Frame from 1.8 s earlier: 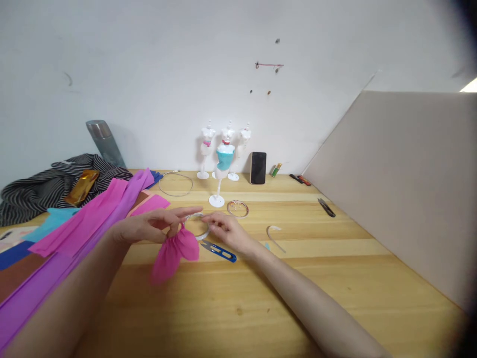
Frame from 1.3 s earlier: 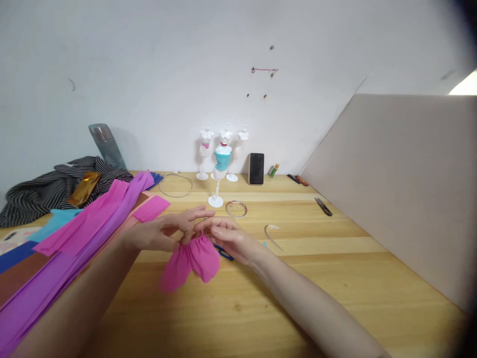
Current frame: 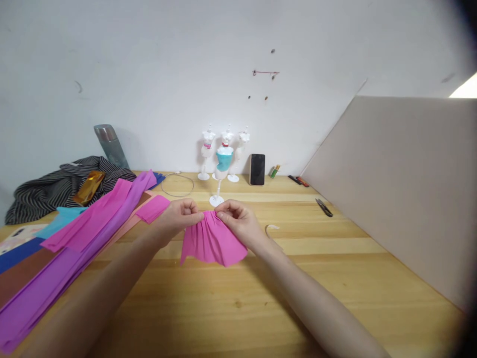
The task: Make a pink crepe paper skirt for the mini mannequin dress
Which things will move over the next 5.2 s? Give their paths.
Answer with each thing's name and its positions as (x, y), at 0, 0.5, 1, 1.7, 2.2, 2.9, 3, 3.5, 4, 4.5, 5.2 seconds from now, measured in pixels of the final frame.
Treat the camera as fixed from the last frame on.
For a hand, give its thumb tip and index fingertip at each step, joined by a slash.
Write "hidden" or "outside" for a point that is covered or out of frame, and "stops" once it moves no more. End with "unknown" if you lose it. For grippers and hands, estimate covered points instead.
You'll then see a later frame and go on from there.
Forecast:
pink crepe paper skirt: (212, 240) (214, 238) (199, 233) (211, 248) (208, 233) (189, 208) (188, 210) (191, 226) (209, 243) (217, 236) (213, 216)
left hand: (206, 215)/(194, 218) (199, 202)/(195, 220) unknown
right hand: (216, 214)/(217, 215) (217, 216)/(214, 216) (212, 227)/(204, 231) (210, 227)/(203, 224) (223, 212)/(213, 202) (212, 219)/(217, 226) (215, 214)/(219, 221) (206, 234)/(208, 203) (220, 211)/(211, 213) (222, 210)/(224, 212) (227, 197)/(228, 204)

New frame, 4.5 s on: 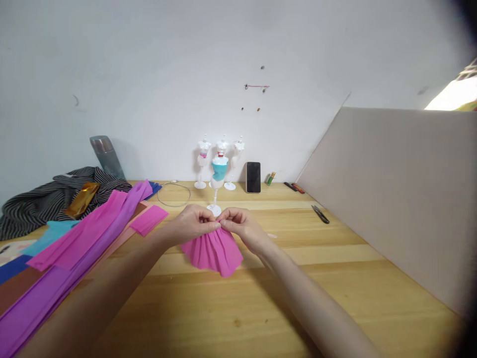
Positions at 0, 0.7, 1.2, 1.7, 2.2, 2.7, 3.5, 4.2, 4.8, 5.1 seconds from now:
pink crepe paper skirt: (214, 250) (209, 228) (214, 221) (220, 217) (222, 197) (221, 194) (221, 191) (222, 194) (225, 192) (226, 193)
left hand: (220, 223)/(211, 234) (227, 211)/(218, 219) (205, 188)/(209, 202) (211, 197)/(207, 202) (214, 180)/(213, 185) (213, 178)/(212, 183) (212, 176)/(213, 180) (211, 181)/(213, 184) (215, 179)/(216, 184) (215, 181)/(217, 184)
right hand: (219, 222)/(221, 224) (223, 209)/(225, 216) (227, 203)/(231, 209) (231, 198)/(230, 201) (229, 181)/(232, 184) (227, 179)/(231, 181) (226, 177)/(230, 178) (225, 182)/(229, 183) (227, 178)/(231, 180) (227, 178)/(231, 181)

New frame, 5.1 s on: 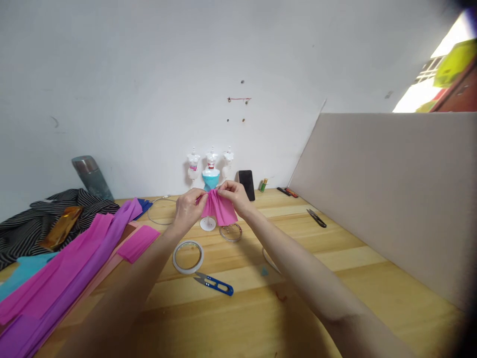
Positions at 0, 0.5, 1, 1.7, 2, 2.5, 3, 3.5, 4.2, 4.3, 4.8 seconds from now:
pink crepe paper skirt: (218, 207) (219, 208) (217, 205) (215, 203) (215, 203) (213, 202) stops
left hand: (205, 195)/(208, 198) (204, 195)/(207, 199) (202, 192)/(205, 197) (202, 190)/(205, 194) (202, 189)/(205, 194) (202, 188)/(204, 190) stops
right hand: (218, 192)/(222, 194) (219, 193)/(222, 195) (219, 190)/(223, 193) (218, 189)/(221, 190) (218, 189)/(221, 189) (216, 187)/(219, 188) (214, 187)/(217, 187) stops

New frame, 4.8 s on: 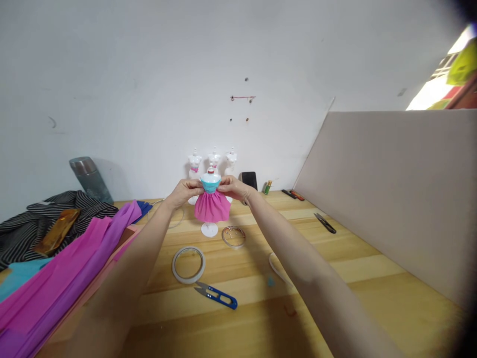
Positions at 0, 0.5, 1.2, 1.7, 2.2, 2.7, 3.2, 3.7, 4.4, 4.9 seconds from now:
pink crepe paper skirt: (212, 207) (211, 206) (211, 205) (212, 205) (212, 206) (212, 206) (211, 210) (210, 213) (211, 219) (209, 218)
left hand: (205, 192)/(206, 192) (205, 191)/(206, 190) (206, 191)/(207, 190) (207, 191)/(209, 185) (208, 191)/(210, 185) (207, 191)/(206, 191) (210, 198)/(210, 196) (207, 198)/(208, 198) (219, 211)/(210, 200) (216, 205)/(209, 203)

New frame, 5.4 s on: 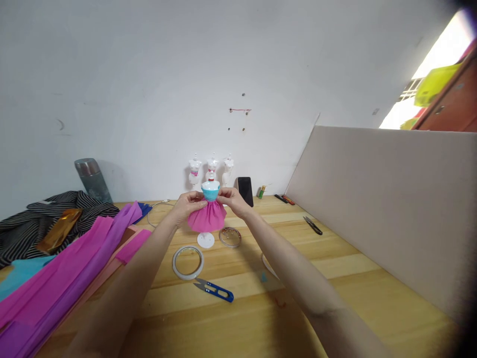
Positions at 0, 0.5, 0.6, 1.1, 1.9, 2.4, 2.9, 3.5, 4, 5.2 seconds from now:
pink crepe paper skirt: (207, 217) (209, 218) (210, 218) (214, 220) (211, 228) (211, 229) (209, 232) (206, 232) (199, 235) (206, 236)
mini mannequin with turquoise top: (210, 196) (208, 196) (210, 196) (212, 198) (209, 203) (207, 203) (204, 204) (203, 204) (195, 206) (201, 207)
left hand: (208, 203)/(207, 199) (203, 201)/(200, 199) (203, 201)/(202, 200) (211, 207)/(207, 202) (205, 208)/(209, 204) (213, 212)/(210, 201) (210, 212)/(208, 202) (209, 212)/(207, 201) (197, 216)/(202, 201) (205, 218)/(208, 203)
right hand: (214, 198)/(217, 201) (214, 200)/(217, 203) (215, 201)/(217, 203) (217, 202)/(219, 206) (215, 209)/(214, 213) (213, 209)/(211, 211) (212, 215)/(208, 211) (212, 216)/(206, 203) (204, 219)/(204, 210) (208, 214)/(209, 215)

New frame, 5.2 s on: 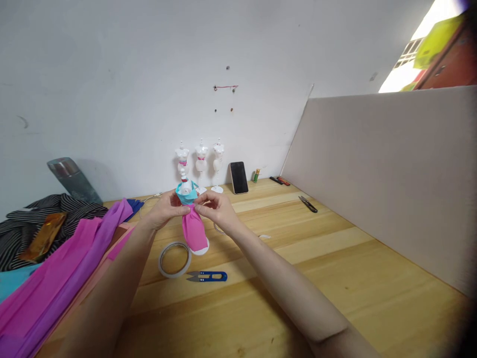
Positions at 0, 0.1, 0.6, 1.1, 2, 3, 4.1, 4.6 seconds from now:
pink crepe paper skirt: (195, 229) (195, 229) (198, 231) (197, 230) (192, 229) (184, 227) (188, 213) (191, 204)
mini mannequin with turquoise top: (188, 199) (189, 199) (194, 202) (193, 202) (186, 200) (184, 198) (196, 191) (204, 184)
left hand: (192, 210)/(196, 194) (194, 210)/(197, 196) (199, 214)/(200, 198) (197, 213)/(202, 195) (188, 212)/(196, 193) (185, 207)/(193, 189) (184, 241)/(186, 234) (173, 245)/(173, 245)
right hand: (195, 206)/(197, 207) (195, 206)/(198, 208) (199, 209)/(208, 204) (199, 208)/(203, 205) (204, 204)/(193, 205) (191, 214)/(191, 198) (196, 208)/(197, 190) (199, 202)/(202, 185)

